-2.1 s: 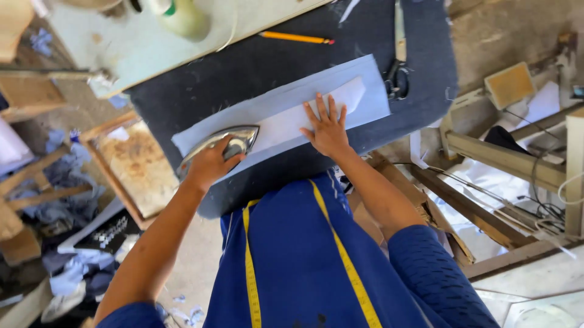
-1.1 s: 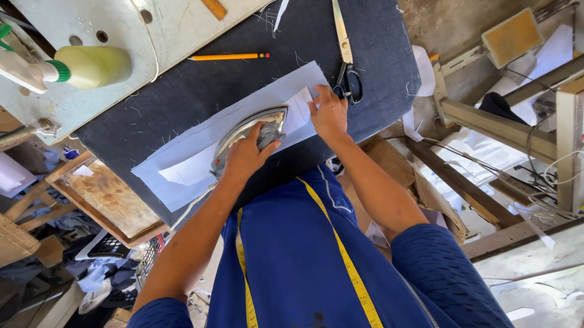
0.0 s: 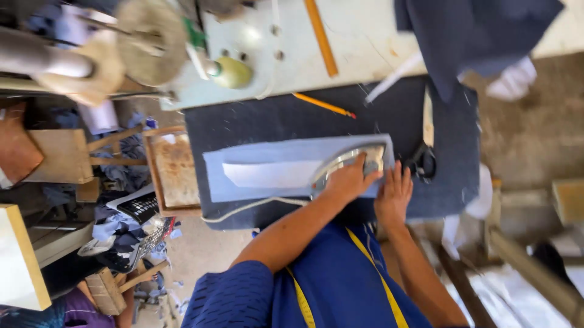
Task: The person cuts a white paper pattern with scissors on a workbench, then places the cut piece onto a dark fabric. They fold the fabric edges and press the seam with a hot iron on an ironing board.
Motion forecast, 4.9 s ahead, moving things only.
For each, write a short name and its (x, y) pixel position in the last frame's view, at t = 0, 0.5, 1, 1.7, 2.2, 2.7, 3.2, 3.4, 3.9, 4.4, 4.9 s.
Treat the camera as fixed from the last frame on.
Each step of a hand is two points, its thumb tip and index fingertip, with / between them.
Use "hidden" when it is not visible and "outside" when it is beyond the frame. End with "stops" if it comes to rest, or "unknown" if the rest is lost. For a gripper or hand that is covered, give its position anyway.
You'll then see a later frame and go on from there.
silver clothes iron: (348, 169) (310, 178) (239, 189) (235, 189) (229, 187) (219, 187) (195, 193) (224, 187) (217, 184) (218, 177) (226, 181)
left hand: (379, 169)/(364, 153) (339, 183)/(327, 162) (258, 188)/(250, 171) (246, 181)/(232, 169) (240, 176)/(226, 167) (222, 177)/(209, 168) (218, 192)/(199, 172) (232, 178)/(215, 162) (223, 170)/(205, 162) (223, 160)/(207, 155) (235, 168)/(220, 156)
right hand: (382, 186)/(388, 167) (357, 170)/(365, 154) (328, 166)/(352, 149) (313, 170)/(328, 149) stops

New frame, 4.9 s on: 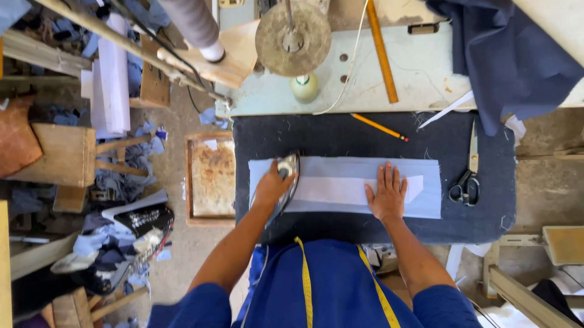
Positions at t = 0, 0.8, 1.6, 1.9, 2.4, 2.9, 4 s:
silver clothes iron: (282, 187) (307, 189) (359, 188) (379, 178) (394, 176) (398, 179) (408, 176)
left hand: (296, 174)/(276, 162) (334, 189)/(316, 169) (391, 194)/(372, 172) (412, 184)/(394, 161) (431, 181)/(411, 158) (436, 185)/(417, 159) (440, 181)/(423, 159)
right hand: (366, 184)/(381, 166) (388, 186)/(402, 168) (411, 191)/(425, 172) (425, 192)/(439, 173) (444, 187)/(458, 172) (448, 187)/(457, 172) (441, 185)/(450, 171)

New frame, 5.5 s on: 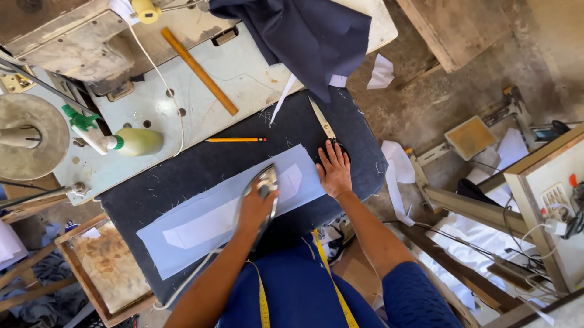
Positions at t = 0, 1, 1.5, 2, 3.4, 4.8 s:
silver clothes iron: (260, 199) (206, 227) (265, 192) (288, 175) (283, 187) (181, 240)
left hand: (278, 191)/(259, 180) (222, 215)/(207, 205) (295, 187)/(279, 171) (317, 169)/(300, 155) (312, 179)/(298, 165) (197, 226)/(184, 213)
right hand: (317, 164)/(318, 148) (272, 184)/(280, 163) (312, 184)/(321, 166) (324, 183)/(332, 167) (323, 184)/(320, 176) (246, 211)/(252, 187)

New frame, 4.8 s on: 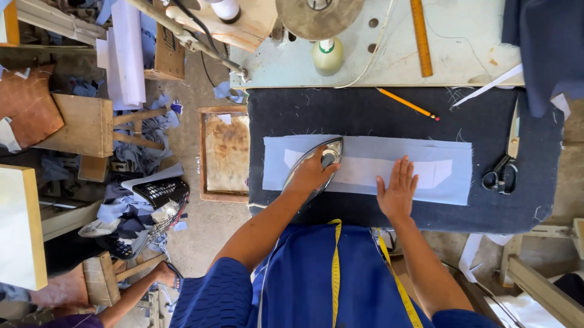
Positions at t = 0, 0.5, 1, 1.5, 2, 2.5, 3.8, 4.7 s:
silver clothes iron: (314, 169) (290, 173) (274, 174) (255, 184) (279, 176) (281, 175) (399, 172) (449, 164)
left hand: (337, 166)/(326, 147) (313, 164)/(301, 149) (291, 167)/(279, 154) (265, 176)/(255, 165) (298, 170)/(287, 155) (300, 165)/(284, 152) (434, 183)/(427, 163) (484, 174)/(469, 150)
right hand: (378, 178)/(398, 160) (367, 187)/(387, 170) (363, 186)/(383, 170) (358, 186)/(377, 172) (361, 190)/(380, 174) (386, 184)/(407, 171) (438, 197)/(463, 184) (467, 209)/(494, 202)

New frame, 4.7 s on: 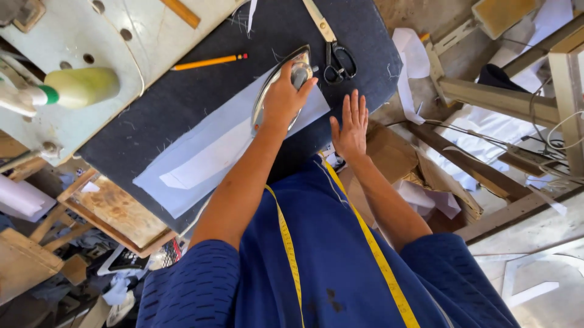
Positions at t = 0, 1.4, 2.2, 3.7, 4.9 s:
silver clothes iron: (283, 91) (285, 100) (175, 200) (199, 185) (239, 161)
left hand: (315, 80)/(292, 62) (324, 91)/(302, 71) (167, 191)/(156, 191) (232, 188)/(226, 165) (268, 163)/(256, 141)
right hand: (331, 117)/(347, 94) (323, 104)/(327, 102) (270, 109)/(277, 81) (250, 172)/(245, 159) (305, 143)/(308, 135)

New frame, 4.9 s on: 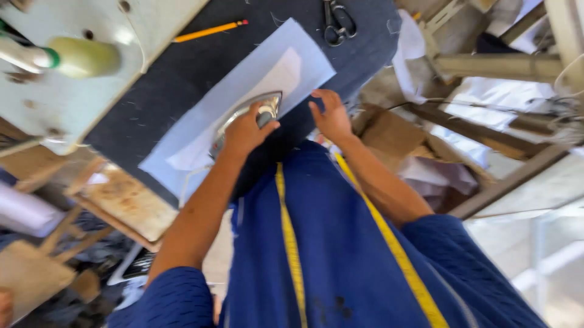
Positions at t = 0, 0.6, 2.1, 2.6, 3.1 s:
silver clothes iron: (246, 124) (194, 162) (206, 147) (258, 83) (264, 80)
left hand: (276, 123)/(261, 103) (223, 162)/(207, 149) (220, 140)/(197, 132) (288, 74)/(264, 60) (298, 66)/(276, 57)
right hand: (312, 102)/(313, 93) (281, 140)/(281, 130) (278, 75)/(283, 43) (321, 71)/(332, 40) (304, 68)/(306, 40)

